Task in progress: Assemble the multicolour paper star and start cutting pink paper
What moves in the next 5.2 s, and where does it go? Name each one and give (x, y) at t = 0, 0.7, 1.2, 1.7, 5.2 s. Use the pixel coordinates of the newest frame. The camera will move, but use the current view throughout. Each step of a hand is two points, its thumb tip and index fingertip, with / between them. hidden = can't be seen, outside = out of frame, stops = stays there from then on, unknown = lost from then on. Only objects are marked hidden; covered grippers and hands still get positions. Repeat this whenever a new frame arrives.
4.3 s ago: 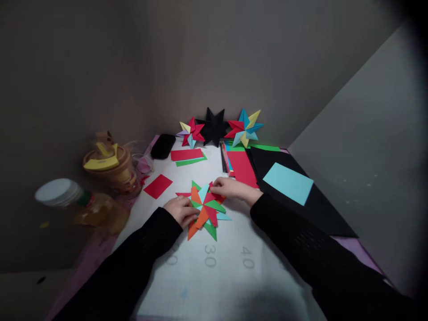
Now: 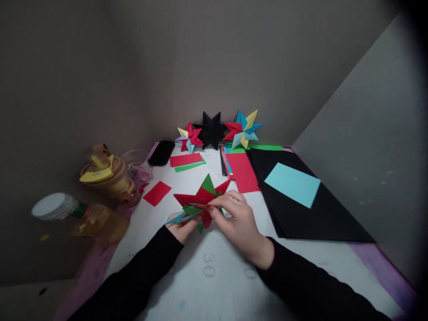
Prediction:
multicolour paper star with orange and green points: (201, 205) (199, 209) (199, 208) (202, 208) (199, 214)
right hand: (211, 206)/(208, 208) (214, 213)/(208, 213) (215, 212)/(209, 213) (216, 207)/(213, 208) (212, 216)/(204, 215)

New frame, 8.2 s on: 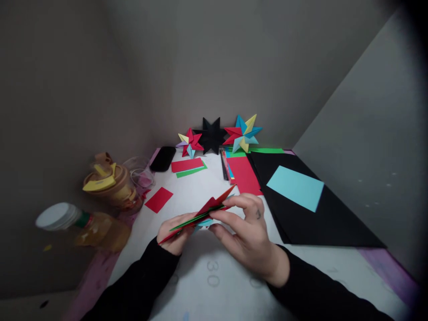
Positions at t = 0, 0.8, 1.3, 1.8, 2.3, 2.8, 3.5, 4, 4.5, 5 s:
left hand: (193, 225)/(198, 216) (194, 225)/(201, 215) (192, 222)/(197, 213) (192, 222)/(198, 216) (194, 224)/(202, 212) (198, 227)/(205, 217) (200, 228)/(207, 219) (197, 228)/(202, 216) (200, 234)/(207, 221) (201, 230)/(210, 224)
right hand: (217, 222)/(213, 216) (218, 221)/(211, 216) (221, 219)/(205, 214) (220, 220)/(204, 216) (211, 223)/(208, 221) (215, 216)/(216, 215) (212, 222)/(211, 220) (214, 226)/(208, 226) (216, 224)/(208, 227) (217, 219)/(212, 224)

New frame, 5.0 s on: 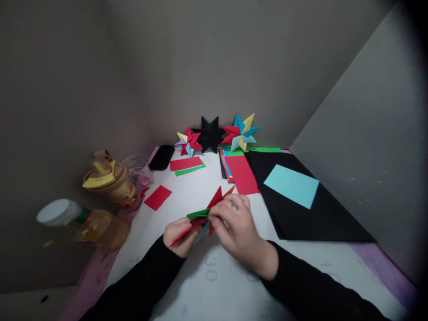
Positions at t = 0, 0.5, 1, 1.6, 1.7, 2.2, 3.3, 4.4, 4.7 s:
multicolour paper star with orange and green points: (204, 218) (210, 221) (200, 207) (199, 216) (199, 216) (198, 213) (200, 210) stops
left hand: (200, 226)/(208, 220) (201, 221)/(204, 225) (192, 220)/(198, 217) (192, 225)/(197, 212) (192, 224)/(196, 212) (190, 223)/(194, 212) (193, 217)/(199, 215) (195, 217)/(200, 212) (193, 214)/(197, 209)
right hand: (215, 215)/(210, 220) (217, 202)/(217, 205) (210, 215)/(206, 208) (207, 219)/(209, 222) (207, 222)/(209, 222) (214, 224)/(208, 215) (213, 219)/(201, 215) (215, 211)/(211, 210) (216, 215)/(207, 213)

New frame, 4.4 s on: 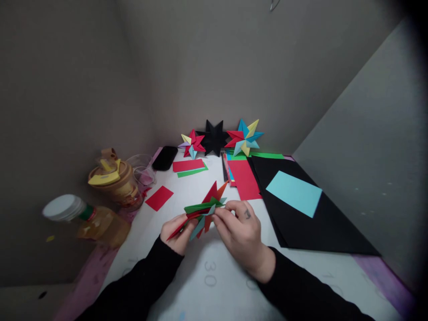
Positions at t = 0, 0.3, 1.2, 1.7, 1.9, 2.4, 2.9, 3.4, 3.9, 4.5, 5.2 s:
left hand: (197, 220)/(202, 215) (196, 216)/(200, 212) (197, 219)/(203, 215) (197, 226)/(204, 216) (196, 225)/(204, 216) (196, 221)/(202, 213) (197, 221)/(201, 213) (198, 223)/(205, 216) (199, 225)/(207, 218) (200, 228)/(208, 220) (202, 232)/(211, 223)
right hand: (218, 214)/(214, 213) (219, 218)/(210, 216) (214, 220)/(208, 211) (219, 218)/(218, 222) (220, 218)/(212, 217) (219, 219)/(209, 216) (216, 219)/(209, 215) (214, 220)/(209, 217) (213, 220)/(212, 217) (217, 218)/(210, 218) (219, 224)/(210, 222)

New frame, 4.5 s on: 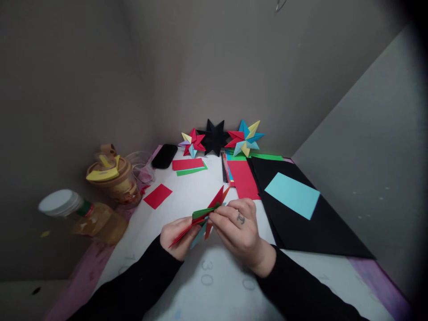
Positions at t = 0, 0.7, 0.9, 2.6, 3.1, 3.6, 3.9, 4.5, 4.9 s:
multicolour paper star with orange and green points: (204, 218) (205, 221) (206, 221) (202, 201) (203, 214) (204, 210) (201, 210) (202, 219) (203, 216)
left hand: (199, 227)/(206, 219) (200, 231)/(210, 222) (201, 231)/(210, 227) (177, 200)/(192, 195) (198, 219)/(204, 212) (198, 219)/(202, 214) (197, 217)/(197, 210) unknown
right hand: (216, 217)/(209, 217) (218, 223)/(209, 221) (217, 224)/(209, 223) (212, 207)/(208, 205) (217, 219)/(219, 222) unknown

